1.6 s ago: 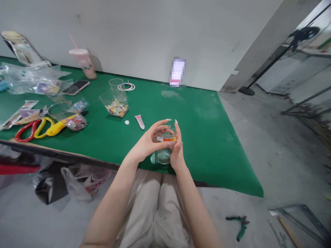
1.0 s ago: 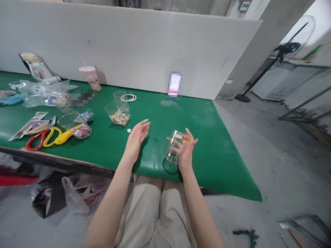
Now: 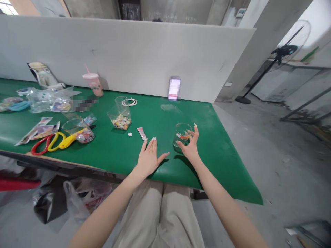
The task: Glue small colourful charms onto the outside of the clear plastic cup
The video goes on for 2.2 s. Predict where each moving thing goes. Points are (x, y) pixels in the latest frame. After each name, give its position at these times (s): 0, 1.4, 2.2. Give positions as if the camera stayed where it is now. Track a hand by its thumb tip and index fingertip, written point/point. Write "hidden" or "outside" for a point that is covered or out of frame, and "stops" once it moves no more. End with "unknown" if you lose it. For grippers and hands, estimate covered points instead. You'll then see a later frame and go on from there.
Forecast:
left hand: (166, 158)/(156, 143) (167, 162)/(158, 145) (140, 206)/(140, 181)
right hand: (176, 142)/(195, 126) (184, 139)/(205, 126) (200, 167)/(204, 147)

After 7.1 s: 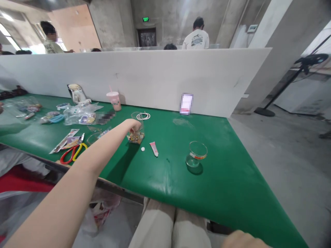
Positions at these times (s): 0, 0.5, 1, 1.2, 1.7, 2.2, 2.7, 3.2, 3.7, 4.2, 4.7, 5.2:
small pale pink charm: hidden hidden hidden hidden hidden hidden hidden (162, 181) (168, 167) (167, 166) (167, 165) (165, 168)
left hand: (134, 139)/(135, 136) (136, 134)/(136, 134) (138, 144)/(137, 141) (138, 142)/(138, 141) (136, 133)/(138, 133) (137, 131)/(139, 133) (156, 137)/(147, 140) (168, 190)/(159, 187) (175, 174)/(164, 173) (165, 154)/(165, 156) (166, 157)/(167, 159) (163, 156)/(166, 154)

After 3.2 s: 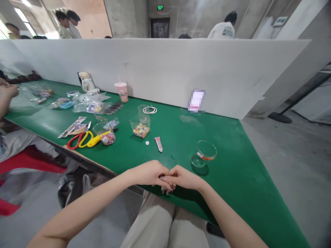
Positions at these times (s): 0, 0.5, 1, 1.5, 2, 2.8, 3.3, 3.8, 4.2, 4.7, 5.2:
small pale pink charm: (164, 178) (173, 164) (171, 162) (171, 162) (169, 164) stops
left hand: (171, 188)/(161, 184) (179, 172)/(167, 170) (170, 150)/(170, 153) (170, 154)/(171, 156) (167, 152)/(170, 151) (144, 178)/(151, 172) (125, 178)/(130, 169) (118, 176)/(123, 169) (117, 180)/(125, 171) (130, 181)/(133, 182) (147, 157)/(147, 146)
right hand: (162, 178)/(163, 190) (172, 162)/(173, 177) (170, 162)/(169, 170) (170, 161)/(168, 168) (169, 165)/(167, 169) stops

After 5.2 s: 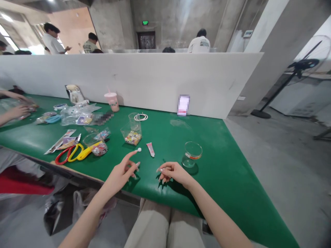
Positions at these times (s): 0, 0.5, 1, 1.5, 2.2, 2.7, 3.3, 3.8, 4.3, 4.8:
pink glue tube: (151, 149) (158, 144) (163, 140) (164, 144) (162, 141) (165, 144) (166, 145) (166, 145) (166, 145) (167, 148)
small pale pink charm: (161, 169) (165, 165) (167, 164) (169, 158) stops
left hand: (138, 164)/(138, 153) (161, 143)/(155, 133) (165, 135)/(166, 138) (170, 138)/(164, 139) (168, 137)/(163, 141) (171, 140)/(166, 143) (171, 141)/(167, 144) (172, 142)/(168, 144) (172, 142)/(167, 145) (172, 147)/(168, 149)
right hand: (159, 170)/(159, 171) (163, 166)/(163, 167) (163, 164)/(164, 165) (166, 158)/(167, 158) stops

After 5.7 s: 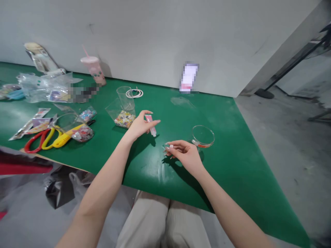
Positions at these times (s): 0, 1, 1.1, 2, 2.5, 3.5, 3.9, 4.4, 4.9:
pink glue tube: (151, 125) (149, 134) stops
small pale pink charm: (171, 147) (172, 141) (172, 141) (170, 146) (167, 147) (176, 156) (174, 152) stops
left hand: (160, 121)/(153, 116) (163, 133)/(173, 137) (163, 136)/(172, 137) (161, 143)/(174, 143) (157, 143)/(173, 145) (165, 151)/(181, 155) (164, 149)/(178, 152) (165, 148)/(178, 150) (168, 149)/(179, 150)
right hand: (167, 148)/(168, 146) (169, 142)/(169, 136) (170, 142)/(169, 137) (168, 149)/(166, 142) (179, 166)/(185, 144) (195, 152)/(201, 135) (191, 153)/(201, 133) (194, 151)/(202, 137) (193, 153)/(204, 133)

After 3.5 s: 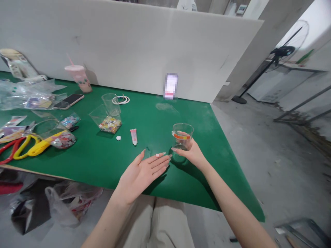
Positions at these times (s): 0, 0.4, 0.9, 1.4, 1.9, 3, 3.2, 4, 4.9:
clear plastic cup with colourful charms on its rim: (182, 140) (178, 141) (179, 142) (177, 143) (173, 145) (168, 148) stops
small pale pink charm: (157, 155) (156, 152) (155, 150) (157, 151) stops
left hand: (146, 151)/(162, 154) (146, 149)/(160, 152) (147, 149)/(160, 150) (150, 149)/(161, 150) (151, 147)/(163, 149) stops
right hand: (173, 150)/(179, 135) (170, 152)/(179, 134) (173, 149)/(180, 137) (171, 151)/(181, 133) (170, 154)/(181, 133) (173, 155)/(175, 141) stops

